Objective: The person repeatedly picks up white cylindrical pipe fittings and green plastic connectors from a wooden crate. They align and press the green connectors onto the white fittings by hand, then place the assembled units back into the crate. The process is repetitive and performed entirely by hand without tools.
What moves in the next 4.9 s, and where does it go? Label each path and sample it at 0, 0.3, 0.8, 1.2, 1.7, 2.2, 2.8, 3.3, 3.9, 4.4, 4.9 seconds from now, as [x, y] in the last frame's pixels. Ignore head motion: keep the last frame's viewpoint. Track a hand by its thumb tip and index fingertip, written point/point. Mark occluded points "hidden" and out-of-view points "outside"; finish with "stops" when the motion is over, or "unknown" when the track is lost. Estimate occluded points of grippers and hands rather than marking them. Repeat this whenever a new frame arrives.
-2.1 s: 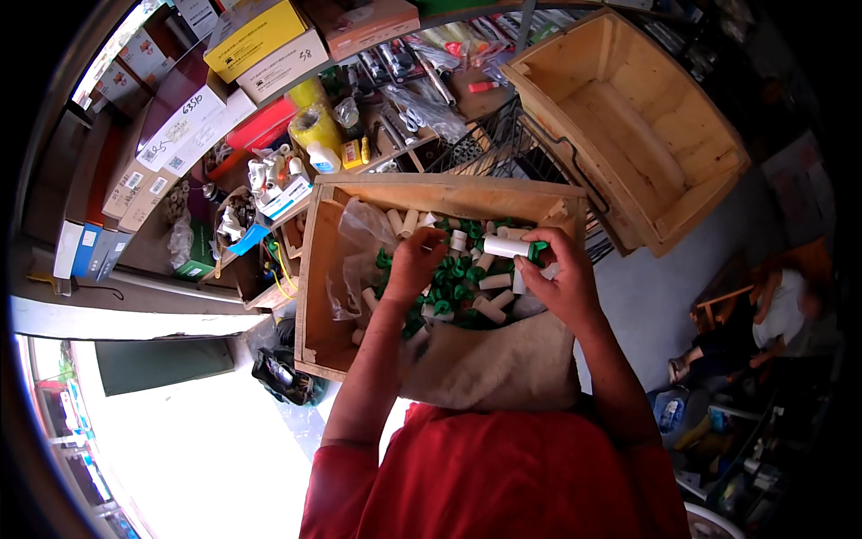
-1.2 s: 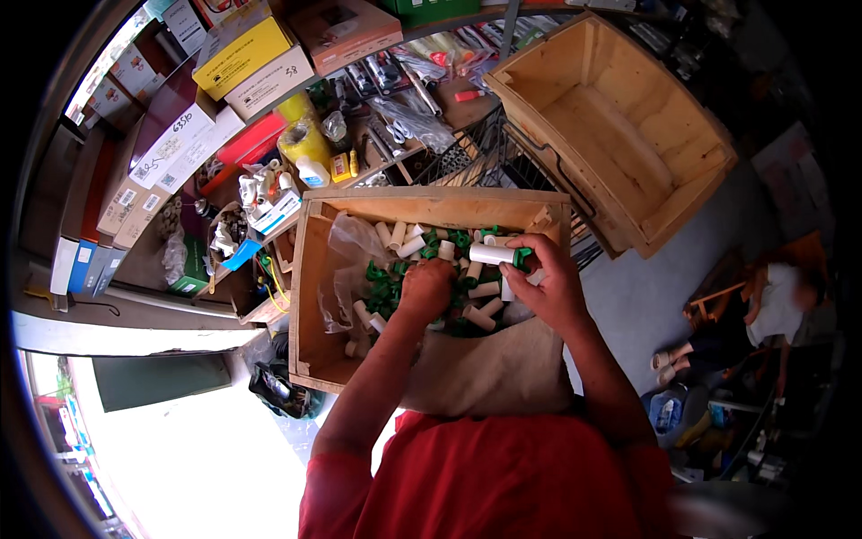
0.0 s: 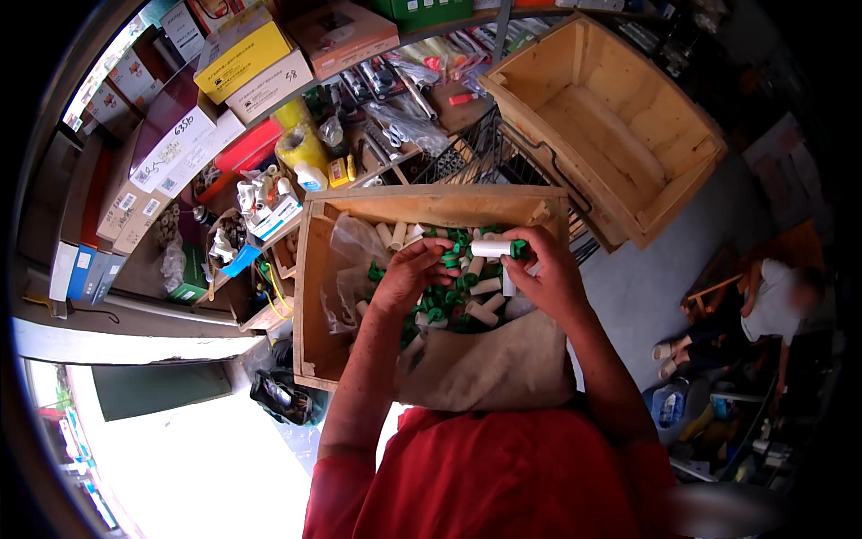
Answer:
green plastic connector: [450, 259] [446, 253] [437, 244] [438, 246] [480, 272] [494, 276] [498, 260] [498, 250] [506, 246] [497, 260] [498, 261]
white cylindrical pipe fitting: hidden hidden hidden hidden hidden hidden hidden [453, 253] [485, 262] stops
left hand: [436, 249]/[448, 243] [432, 245]/[442, 240] [423, 237]/[432, 232] [427, 239]/[434, 234] [471, 275]/[476, 254] [479, 275]/[485, 255] [416, 263]/[418, 244] [462, 264]/[457, 245] [489, 279]/[487, 256] stops
right hand: [507, 261]/[511, 236] [507, 262]/[510, 236] [508, 262]/[509, 239] [506, 271]/[504, 244] [493, 281]/[490, 249] [494, 288]/[494, 266] [497, 274]/[500, 254] [504, 266]/[505, 243] [514, 259]/[513, 237] [508, 270]/[500, 248] [506, 272]/[501, 248]

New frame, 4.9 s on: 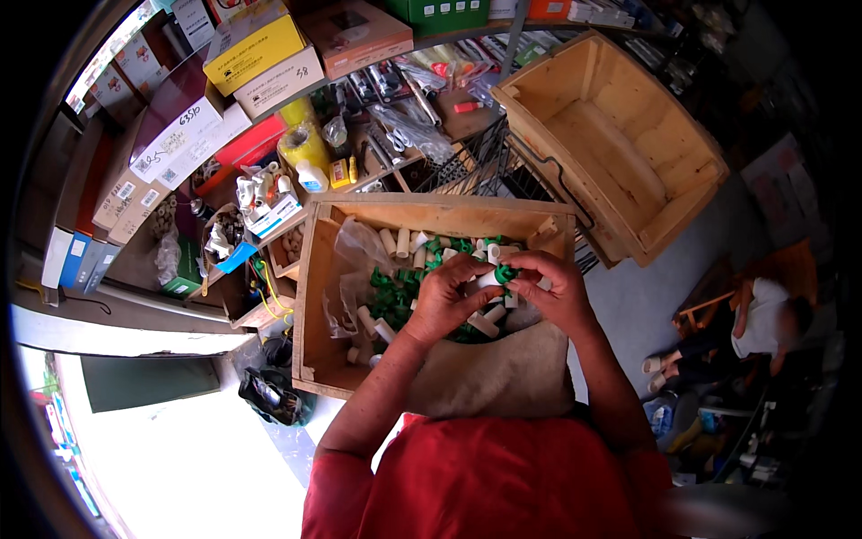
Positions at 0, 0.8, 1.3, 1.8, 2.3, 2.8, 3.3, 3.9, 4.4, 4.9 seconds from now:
right hand: [512, 285]/[509, 261] [514, 285]/[510, 258] [514, 285]/[510, 260] [510, 288]/[507, 263] [505, 289]/[512, 270] [502, 284]/[512, 258] [510, 286]/[506, 252] [507, 277]/[526, 283] [508, 284]/[505, 253] [509, 279]/[520, 276]

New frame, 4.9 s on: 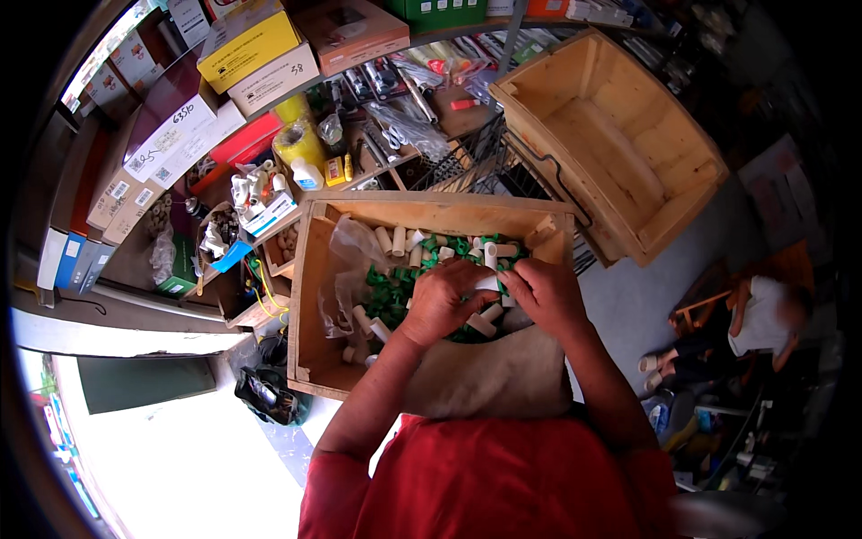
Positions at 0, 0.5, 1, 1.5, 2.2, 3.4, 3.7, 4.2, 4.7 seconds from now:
green plastic connector: [502, 282] [499, 270] [500, 267] [448, 224] [517, 269] [524, 265] [524, 263] [523, 263] [512, 277]
white cylindrical pipe fitting: [486, 283] [481, 277] [483, 276] [443, 243] [498, 269] [498, 268] [498, 268] [497, 268] [492, 279]
left hand: [494, 296]/[490, 274] [488, 288]/[492, 282] [492, 289]/[490, 275] [450, 251]/[450, 235] [475, 274]/[476, 254] [426, 284]/[438, 258] [435, 282]/[435, 262] [437, 259]/[431, 245] [441, 258]/[439, 245]
right hand: [507, 279]/[517, 276] [507, 283]/[499, 255] [505, 280]/[510, 239] [634, 199]/[653, 161] [501, 281]/[508, 257] [508, 274]/[512, 248] [508, 274]/[512, 248] [508, 274]/[510, 250] [502, 287]/[505, 267]

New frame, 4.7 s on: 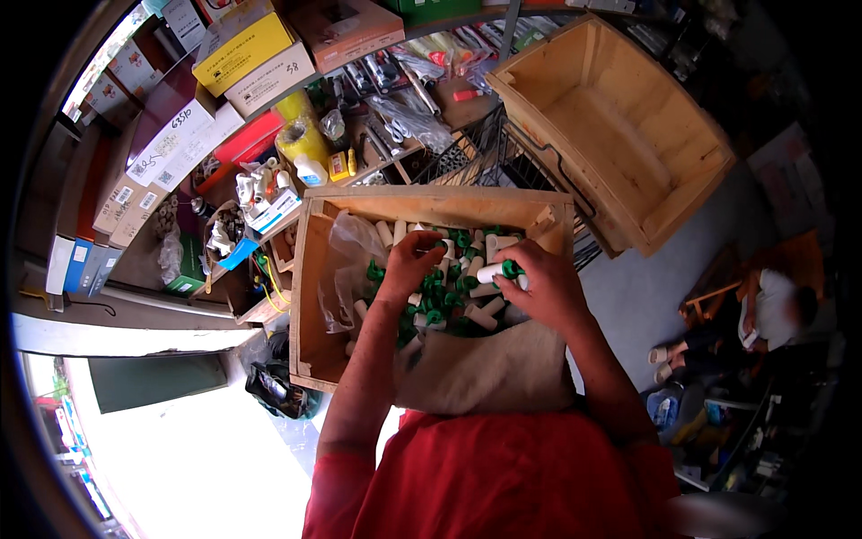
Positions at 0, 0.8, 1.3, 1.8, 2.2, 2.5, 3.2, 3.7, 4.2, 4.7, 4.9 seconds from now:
green plastic connector: [428, 249] [431, 250] [433, 251] [428, 246] [435, 252] [475, 259] [499, 253] [500, 250] [504, 245] stops
white cylindrical pipe fitting: [481, 317] [481, 317] [481, 317] [481, 317] [481, 317] [481, 317] [483, 319] [482, 301] [469, 262] [478, 286] hidden
left hand: [441, 251]/[439, 238] [442, 249]/[444, 238] [445, 250]/[447, 238] [440, 245]/[440, 233] [446, 250]/[447, 237] [468, 269]/[470, 249] [484, 325]/[487, 303] [480, 314]/[482, 291] [473, 269]/[475, 255] [483, 292]/[480, 282] [496, 316]/[491, 301]
right hand: [501, 280]/[503, 260] [498, 290]/[503, 274] [495, 296]/[501, 277] [505, 282]/[503, 265] [506, 252]/[505, 229] [494, 274]/[490, 247] [497, 268]/[503, 246] [497, 267]/[506, 241] [503, 258]/[501, 233] stops

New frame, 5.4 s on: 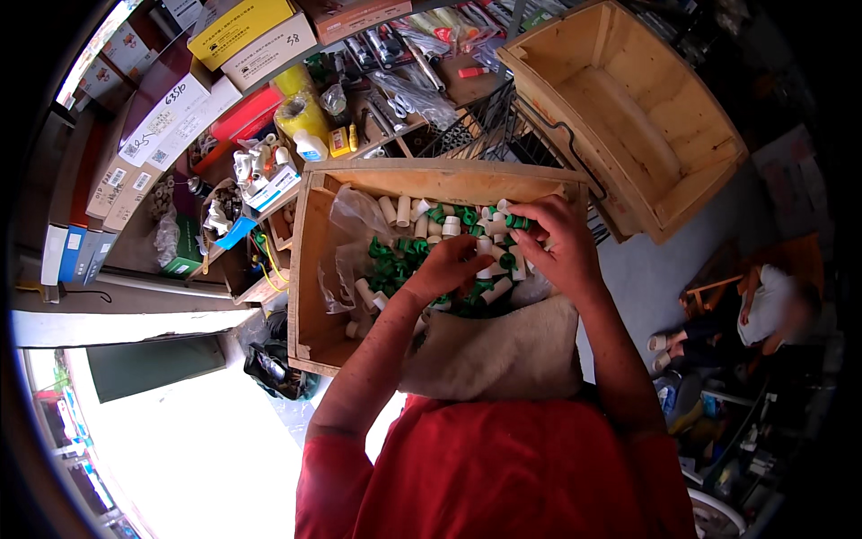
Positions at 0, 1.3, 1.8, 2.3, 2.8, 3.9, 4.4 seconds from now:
green plastic connector: [517, 222] [527, 217] [524, 217] [524, 216] [520, 219] [504, 243] [502, 247]
white cylindrical pipe fitting: hidden hidden hidden [464, 228] [470, 231] [474, 245] [470, 246]
left hand: [489, 260]/[482, 262] [398, 208]/[393, 195] [409, 222]/[396, 205] [460, 244]/[462, 220] [468, 251]/[467, 225] [470, 263]/[479, 235] [472, 263]/[479, 236]
right hand: [518, 235]/[517, 209] [525, 230]/[526, 205] [520, 231]/[524, 208] [524, 232]/[523, 208] [520, 235]/[524, 212] [503, 257]/[503, 228] [501, 261]/[498, 233]

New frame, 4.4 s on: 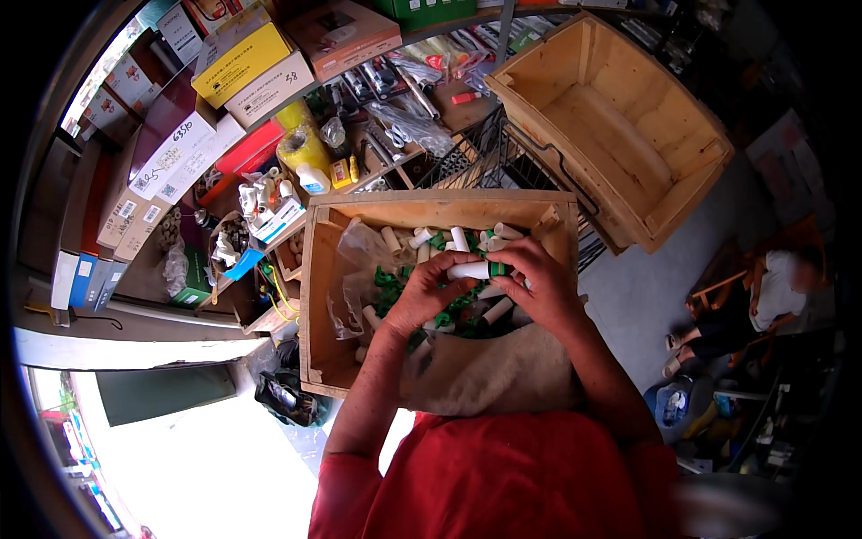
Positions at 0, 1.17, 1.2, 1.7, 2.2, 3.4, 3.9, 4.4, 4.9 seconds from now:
green plastic connector: [498, 269] [477, 280] [478, 280] [475, 279] [472, 281] [470, 281] [471, 270] [482, 272] [486, 271]
white cylindrical pipe fitting: [469, 271] [456, 278] [457, 277] [453, 277] [450, 279] [455, 281] [456, 279] [463, 276] [464, 276]
left hand: [472, 286]/[476, 261] [464, 287]/[467, 275] [464, 286]/[467, 274] [463, 284]/[466, 274] [461, 286]/[463, 276] [467, 296]/[467, 274] [463, 292]/[467, 272] [472, 289]/[474, 268] [478, 285]/[476, 267]
right hand: [499, 283]/[494, 256] [478, 299]/[481, 272] [478, 299]/[481, 272] [477, 298]/[477, 270] [474, 303]/[480, 278] [477, 286]/[486, 275] [479, 282]/[484, 262] [494, 283]/[490, 256] [499, 286]/[493, 252]

